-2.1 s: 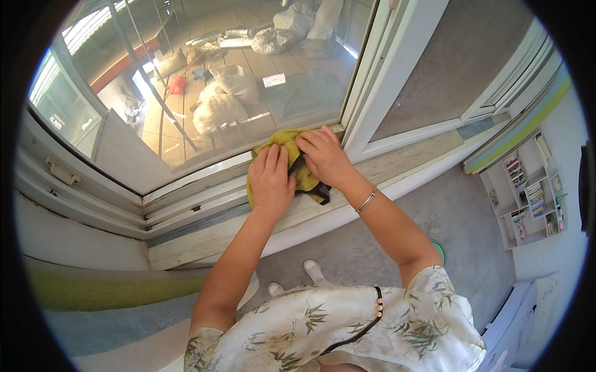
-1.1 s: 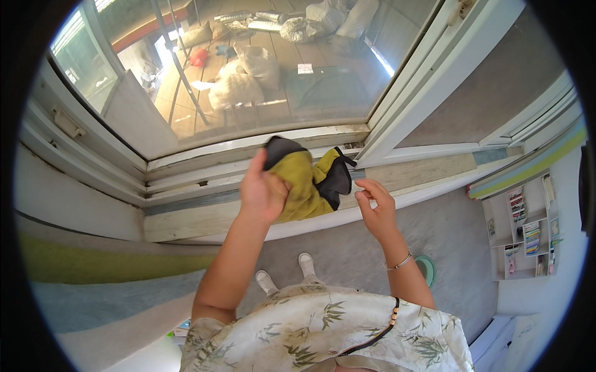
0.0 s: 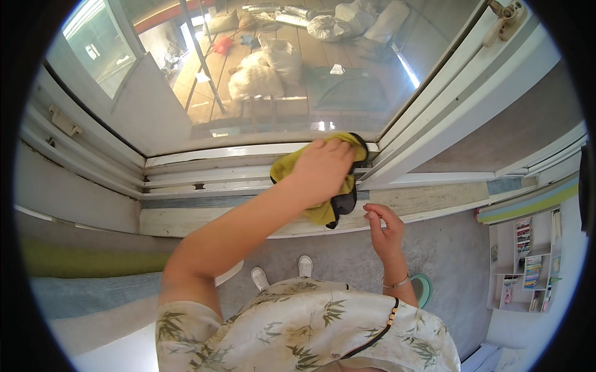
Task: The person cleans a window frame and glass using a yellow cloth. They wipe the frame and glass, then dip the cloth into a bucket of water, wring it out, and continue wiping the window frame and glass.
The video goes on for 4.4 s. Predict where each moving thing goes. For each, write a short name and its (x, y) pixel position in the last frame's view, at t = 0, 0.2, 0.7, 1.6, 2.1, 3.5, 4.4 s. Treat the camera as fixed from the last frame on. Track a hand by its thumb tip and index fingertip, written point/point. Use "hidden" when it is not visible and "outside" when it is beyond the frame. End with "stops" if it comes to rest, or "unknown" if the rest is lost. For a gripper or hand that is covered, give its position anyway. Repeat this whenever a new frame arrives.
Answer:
yellow and gray cleaning cloth: (321, 177) (322, 173) (319, 184) (308, 193) (319, 191) (271, 225) (273, 186)
green, blue and gray striped curtain: (102, 296) (102, 296) (102, 296) (102, 296) (102, 296) (102, 296) (68, 313)
left hand: (342, 170)/(353, 152) (362, 168)/(374, 152) (308, 170)/(318, 146) (355, 174)/(361, 151) (336, 169)/(344, 149) (254, 234)/(248, 217) (132, 205)/(136, 186)
right hand: (371, 212)/(368, 206) (381, 218)/(378, 213) (347, 229)/(343, 223) (352, 255)/(350, 251) (340, 249)/(337, 244) (280, 267)/(275, 260) (278, 203)/(275, 178)

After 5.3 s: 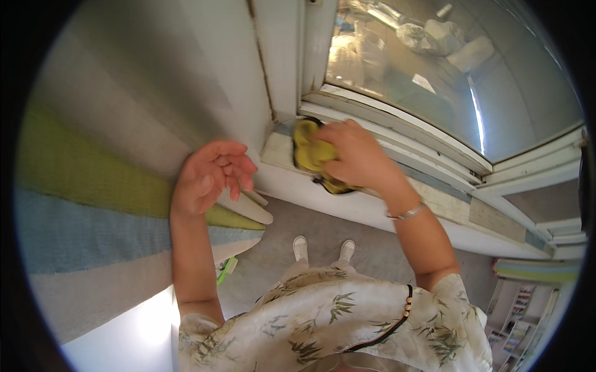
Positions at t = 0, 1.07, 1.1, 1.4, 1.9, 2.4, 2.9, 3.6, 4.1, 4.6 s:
yellow and gray cleaning cloth: (316, 153) (486, 253) (487, 250) (472, 230) (452, 213) (457, 222) (420, 196) (292, 149) (295, 132) (322, 218)
green, blue and gray striped curtain: (126, 223) (500, 271) (500, 271) (454, 257) (414, 264) (356, 261) (228, 208) (120, 222) (137, 227) (105, 192)
left hand: (206, 178)/(239, 145) (392, 184)/(399, 158) (393, 179)/(399, 153) (364, 151)/(369, 131) (327, 145)/(340, 123) (302, 143)/(316, 119) (242, 147)/(262, 123) (179, 188)/(200, 157) (208, 195)/(234, 163) (193, 201)/(217, 164)
right hand: (330, 163)/(317, 141) (494, 251)/(495, 244) (494, 250)/(496, 242) (472, 228)/(471, 221) (452, 217)/(460, 197) (466, 221)/(465, 214) (424, 187)/(426, 184) (276, 169)/(274, 160) (288, 153)/(291, 120) (320, 206)/(304, 190)

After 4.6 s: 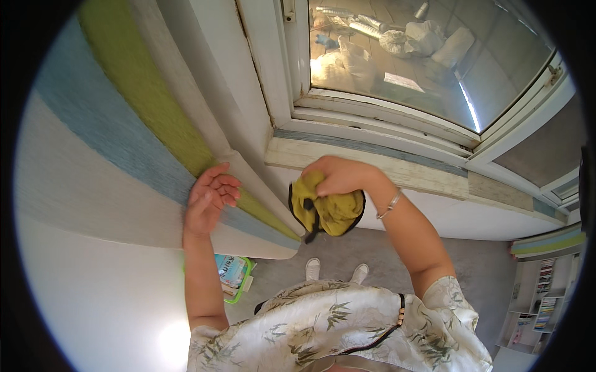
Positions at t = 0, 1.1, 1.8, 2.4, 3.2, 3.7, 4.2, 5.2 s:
yellow and gray cleaning cloth: (325, 205) (377, 148) (327, 156) (357, 216) (381, 176) (339, 112) (415, 145) (415, 142)
green, blue and gray striped curtain: (140, 153) (149, 153) (141, 156) (153, 166) (163, 159) (145, 189) (170, 171) (179, 157)
left hand: (207, 192)/(226, 164) (203, 182)/(224, 155) (199, 185)/(219, 158) (218, 195)/(240, 169) (296, 175)/(301, 151) (271, 191)/(278, 165) (299, 175)/(314, 155) (302, 167)/(324, 150)
right hand: (321, 193)/(305, 183) (391, 155)/(402, 142) (309, 169)/(303, 153) (351, 202)/(342, 191) (373, 162)/(378, 145) (321, 106)/(319, 92) (428, 130)/(429, 115) (424, 126)/(429, 119)

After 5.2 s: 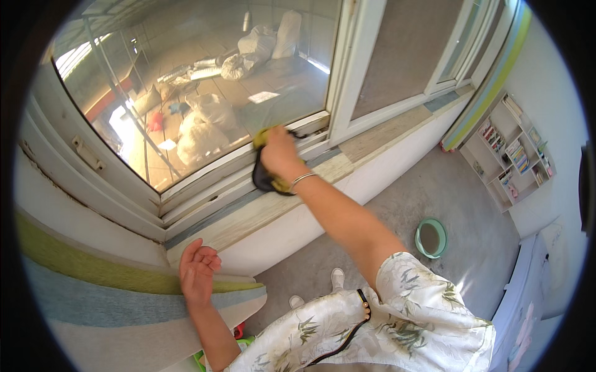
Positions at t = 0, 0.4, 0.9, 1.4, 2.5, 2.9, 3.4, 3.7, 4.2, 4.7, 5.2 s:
yellow and gray cleaning cloth: (273, 164) (265, 205) (356, 217) (418, 228) (440, 215) (442, 234) (424, 242) (417, 247) (422, 242) (429, 236) (422, 241)
green, blue and gray striped curtain: (126, 305) (115, 280) (144, 288) (144, 288) hidden hidden hidden hidden hidden hidden hidden
left hand: (190, 270)/(199, 240) (212, 272)/(221, 243) (286, 235)/(286, 219) (400, 230)/(401, 230) (425, 194)/(425, 196) (433, 212)/(433, 213) (416, 236)/(419, 230) (413, 238)/(418, 238) (414, 236)/(418, 232) (429, 231)/(430, 237) (416, 238)/(421, 235)
right hand: (270, 145)/(271, 135) (267, 192)/(253, 180) (370, 193)/(354, 194) (429, 215)/(419, 211) (460, 242)/(458, 242) (453, 258)/(452, 259) (425, 255)/(427, 251) (419, 253)/(420, 250) (421, 250)/(427, 248) (427, 235)/(428, 237) (421, 247)/(423, 245)

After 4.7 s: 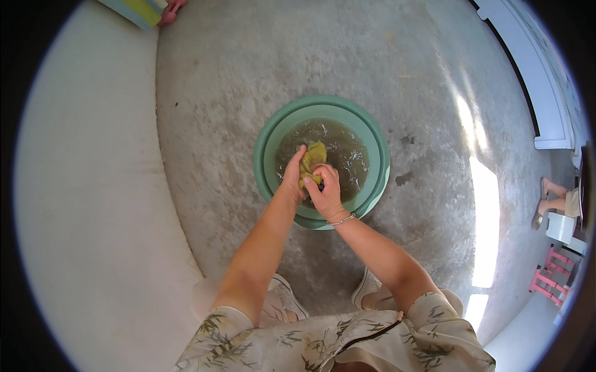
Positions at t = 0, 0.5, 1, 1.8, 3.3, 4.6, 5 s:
yellow and gray cleaning cloth: (313, 164) (319, 164) (311, 167) (319, 162) (314, 174) (315, 173) (320, 174)
left hand: (301, 148)/(318, 151) (302, 182)/(303, 160) (295, 147)/(315, 148) (295, 186)/(300, 167) (297, 161)/(299, 162) (297, 151)/(305, 150) (291, 161)/(293, 159)
right hand: (308, 180)/(314, 177) (333, 178)/(331, 164) (315, 188)/(313, 177) (341, 179)/(342, 169) (326, 172)/(323, 165) (327, 157)/(320, 161) (341, 151)/(344, 146)

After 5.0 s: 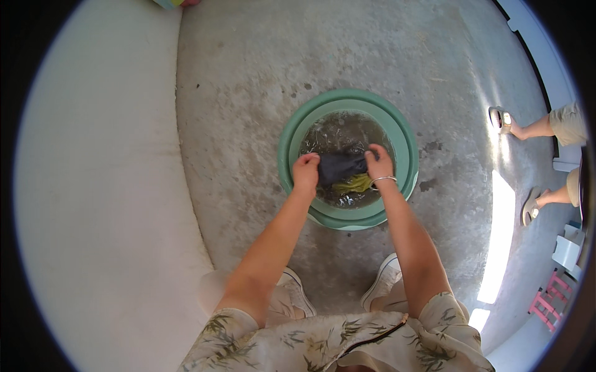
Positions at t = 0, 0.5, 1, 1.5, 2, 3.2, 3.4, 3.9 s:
yellow and gray cleaning cloth: (344, 171) (341, 173) (338, 161) (332, 159) (324, 171) (346, 171) (340, 165) (347, 175)
left hand: (315, 155)/(317, 153) (319, 154)/(309, 154) (331, 141)/(343, 147) (324, 175)/(320, 155) (319, 146)/(323, 141) (338, 180)/(346, 171) (314, 160)/(325, 148) (327, 174)/(322, 164)
right hand: (367, 150)/(370, 145) (363, 170)/(356, 159) (326, 171)/(340, 159) (352, 173)/(356, 158) (316, 185)/(328, 176) (358, 181)/(360, 162) (367, 163)/(360, 162) (365, 177)/(365, 162)

